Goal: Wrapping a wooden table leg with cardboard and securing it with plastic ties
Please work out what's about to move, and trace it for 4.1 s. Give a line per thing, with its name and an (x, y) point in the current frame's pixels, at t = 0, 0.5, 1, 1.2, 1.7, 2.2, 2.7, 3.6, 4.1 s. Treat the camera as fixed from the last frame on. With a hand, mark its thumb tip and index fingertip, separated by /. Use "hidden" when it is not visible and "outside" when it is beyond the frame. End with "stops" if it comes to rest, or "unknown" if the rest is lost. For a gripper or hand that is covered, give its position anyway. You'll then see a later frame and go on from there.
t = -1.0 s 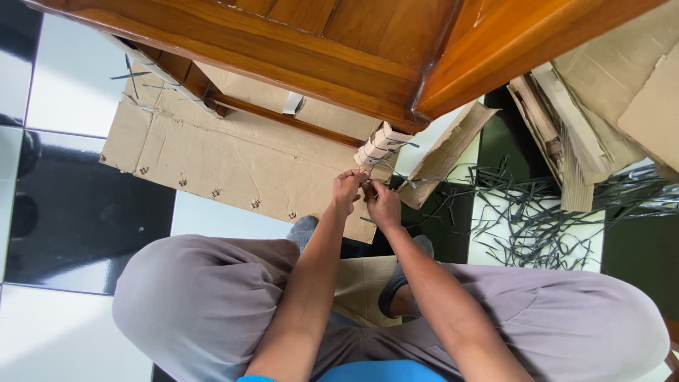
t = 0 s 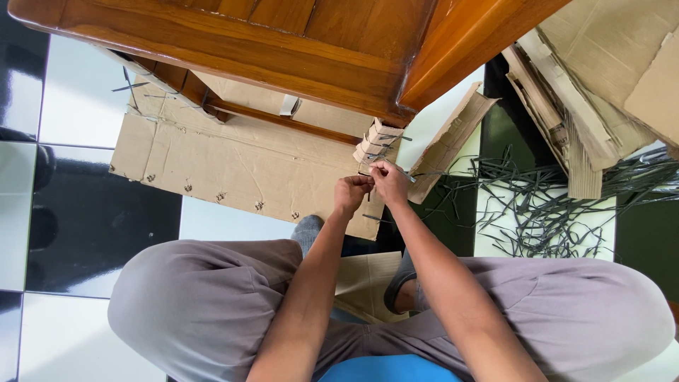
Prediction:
left hand: (373, 188)/(374, 181) (364, 176)/(363, 178) (361, 169)/(364, 169) (360, 171)/(363, 171) (363, 181)/(366, 170) (358, 170)/(357, 168) (355, 171)/(357, 172) (369, 182)/(370, 179) (359, 165)/(364, 168)
right hand: (370, 170)/(370, 166) (372, 176)/(366, 174) (373, 175)/(369, 175) (373, 177)/(370, 179) (373, 176)/(369, 174) (384, 166)/(388, 166) (387, 161)/(391, 161) (373, 166)/(371, 161) (371, 166)/(369, 163)

